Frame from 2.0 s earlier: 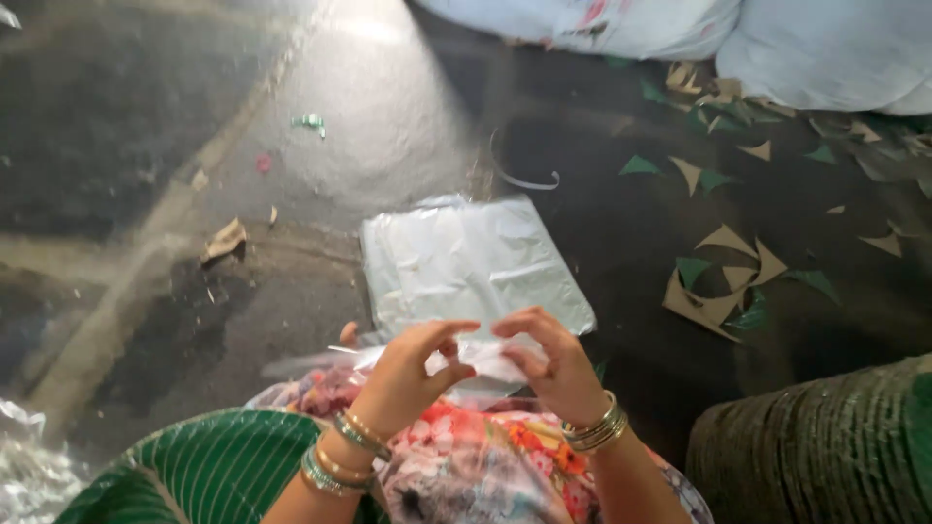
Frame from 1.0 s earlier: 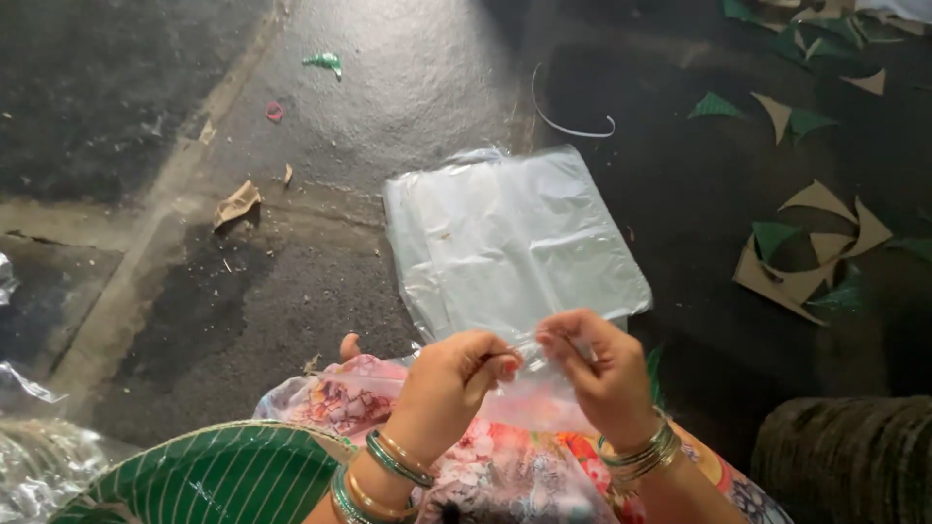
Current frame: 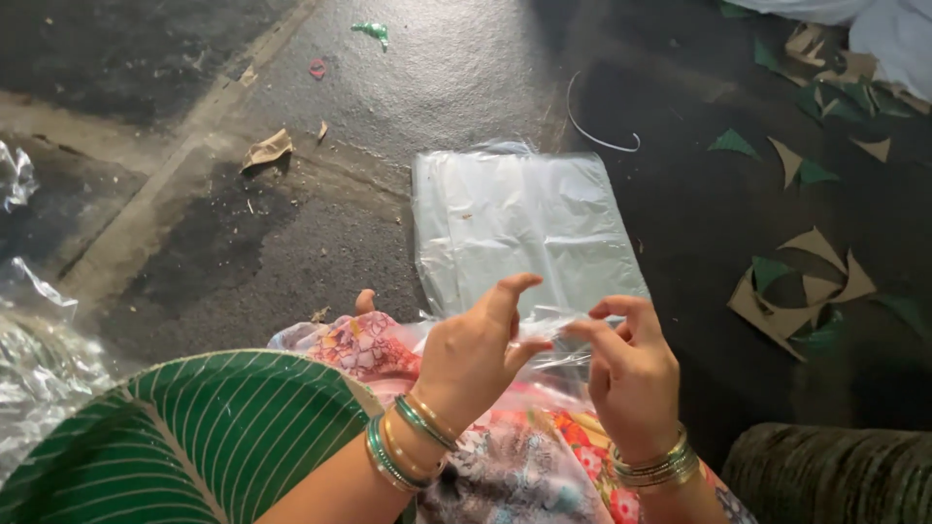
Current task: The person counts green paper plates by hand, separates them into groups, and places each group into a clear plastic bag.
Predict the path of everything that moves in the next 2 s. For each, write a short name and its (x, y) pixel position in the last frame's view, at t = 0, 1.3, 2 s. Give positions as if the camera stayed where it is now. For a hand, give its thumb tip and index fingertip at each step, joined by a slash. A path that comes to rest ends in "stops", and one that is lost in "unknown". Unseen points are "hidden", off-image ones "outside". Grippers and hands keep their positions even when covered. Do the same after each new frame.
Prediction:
clear plastic bag: (542, 357) (260, 275) (316, 375)
bunch of green paper plates: (189, 451) (189, 451) outside
left hand: (531, 329)/(525, 278) (77, 324)/(133, 265) (187, 500)/(223, 434)
right hand: (596, 345)/(573, 336) (434, 275)/(384, 237) (481, 436)/(504, 364)

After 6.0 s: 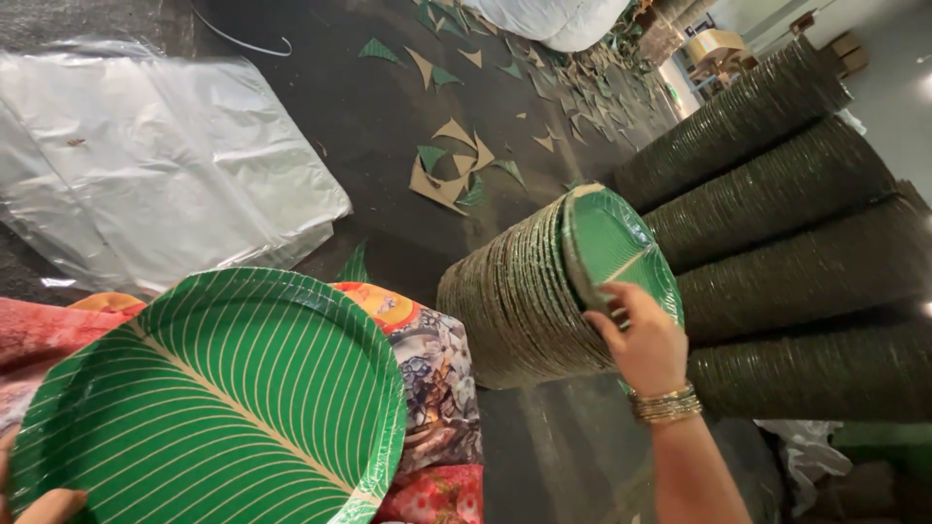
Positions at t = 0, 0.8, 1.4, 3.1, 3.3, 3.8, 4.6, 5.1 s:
bunch of green paper plates: (216, 408) (219, 391) (222, 408) (31, 418) (117, 378) (240, 404) (292, 405) (299, 409)
left hand: (78, 490)/(49, 415) (91, 465)/(64, 389) (58, 465)/(32, 383) outside outside outside/(108, 410) (235, 516)/(228, 437) (207, 509)/(220, 441)
right hand: (594, 311)/(609, 285) (624, 307)/(617, 294) (344, 484)/(335, 477) unknown

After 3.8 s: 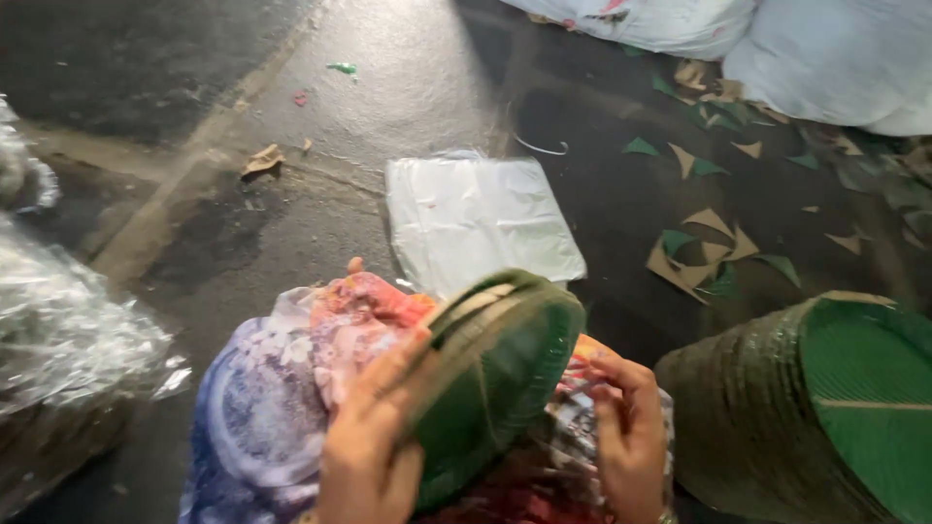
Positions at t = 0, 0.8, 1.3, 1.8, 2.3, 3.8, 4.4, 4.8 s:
bunch of green paper plates: (488, 386) (518, 398) (520, 406) (520, 415) (423, 391) (255, 293) stops
clear plastic bag: hidden hidden hidden hidden hidden (445, 280) (443, 269) (447, 254)
left hand: (397, 439)/(424, 363) (469, 467)/(477, 407) (451, 459)/(468, 413) (459, 474)/(476, 444) (313, 418)/(304, 350) (421, 236)/(425, 224) (420, 252)/(431, 230) (419, 247)/(430, 232)
right hand: (598, 389)/(598, 363) (572, 423)/(601, 428) (578, 425)/(589, 385) (589, 434)/(586, 416) (574, 425)/(586, 395) (468, 287)/(472, 290) (441, 297)/(458, 288) (467, 286)/(473, 287)

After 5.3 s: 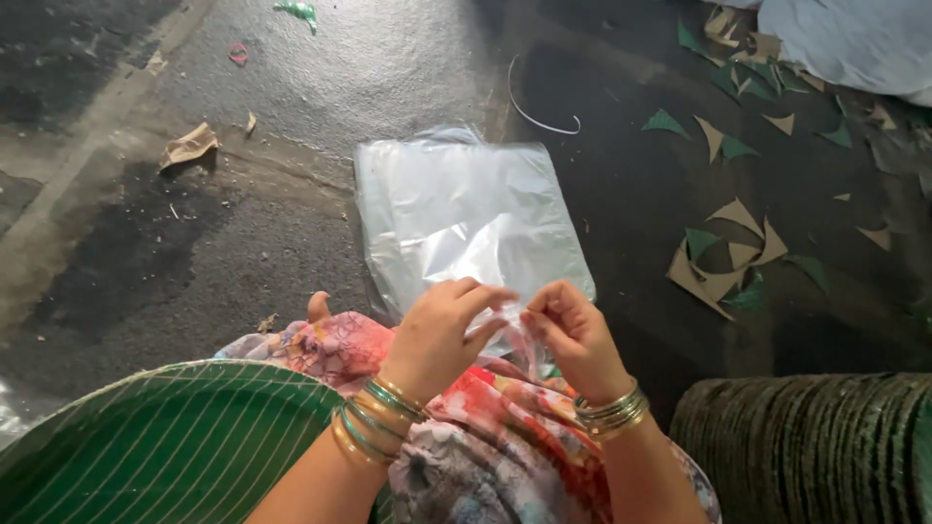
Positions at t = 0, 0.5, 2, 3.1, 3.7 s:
clear plastic bag: (495, 298) (502, 294) (493, 304) (530, 282) (544, 279)
left hand: (505, 334)/(511, 289) (504, 324)/(497, 286) (471, 295)/(462, 243) (379, 253)/(377, 247) (375, 212)/(407, 204)
right hand: (534, 313)/(539, 311) (517, 313)/(518, 316) (572, 299)/(546, 273) (673, 284)/(678, 229) (660, 269)/(673, 204)

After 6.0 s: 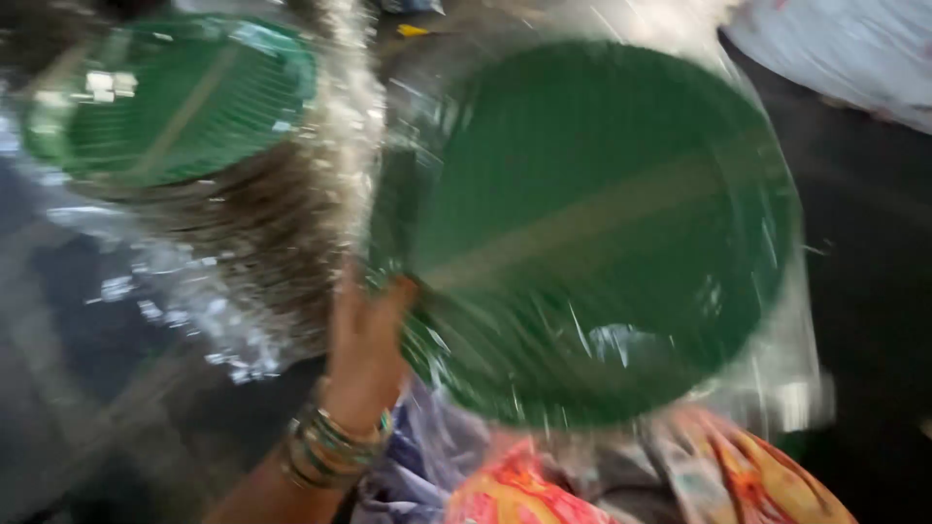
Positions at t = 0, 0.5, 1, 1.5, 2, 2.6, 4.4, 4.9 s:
bunch of green paper plates: (582, 233) (79, 61) hidden hidden hidden hidden hidden hidden
clear plastic bag: (582, 218) (86, 65) hidden hidden hidden hidden hidden hidden
clear plastic bag: hidden (588, 351) (622, 352) (668, 362) (680, 296) stops
green paper plate: outside outside outside outside outside (725, 434) outside outside
bunch of green paper plates: hidden hidden hidden hidden hidden hidden outside (657, 425)
left hand: (406, 294)/(400, 251) (270, 245)/(219, 185) (576, 401)/(596, 334) (632, 437)/(663, 400) (574, 463)/(609, 444) outside/(709, 415) unknown

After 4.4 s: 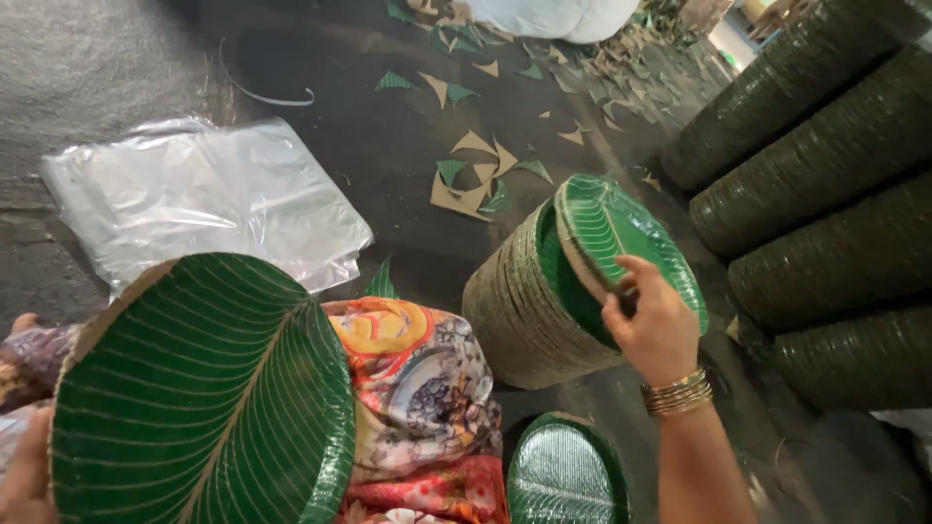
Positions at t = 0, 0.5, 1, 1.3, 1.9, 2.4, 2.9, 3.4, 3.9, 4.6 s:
clear plastic bag: (226, 218) (226, 218) (226, 218) (226, 218) (226, 218) (226, 218) (226, 218) (226, 218) (226, 218) (218, 258)
bunch of green paper plates: (626, 255) (302, 379) (354, 356) (359, 367) (374, 368) (376, 362) (350, 349) outside outside outside
right hand: (607, 298)/(619, 263) (437, 497)/(417, 470) unknown

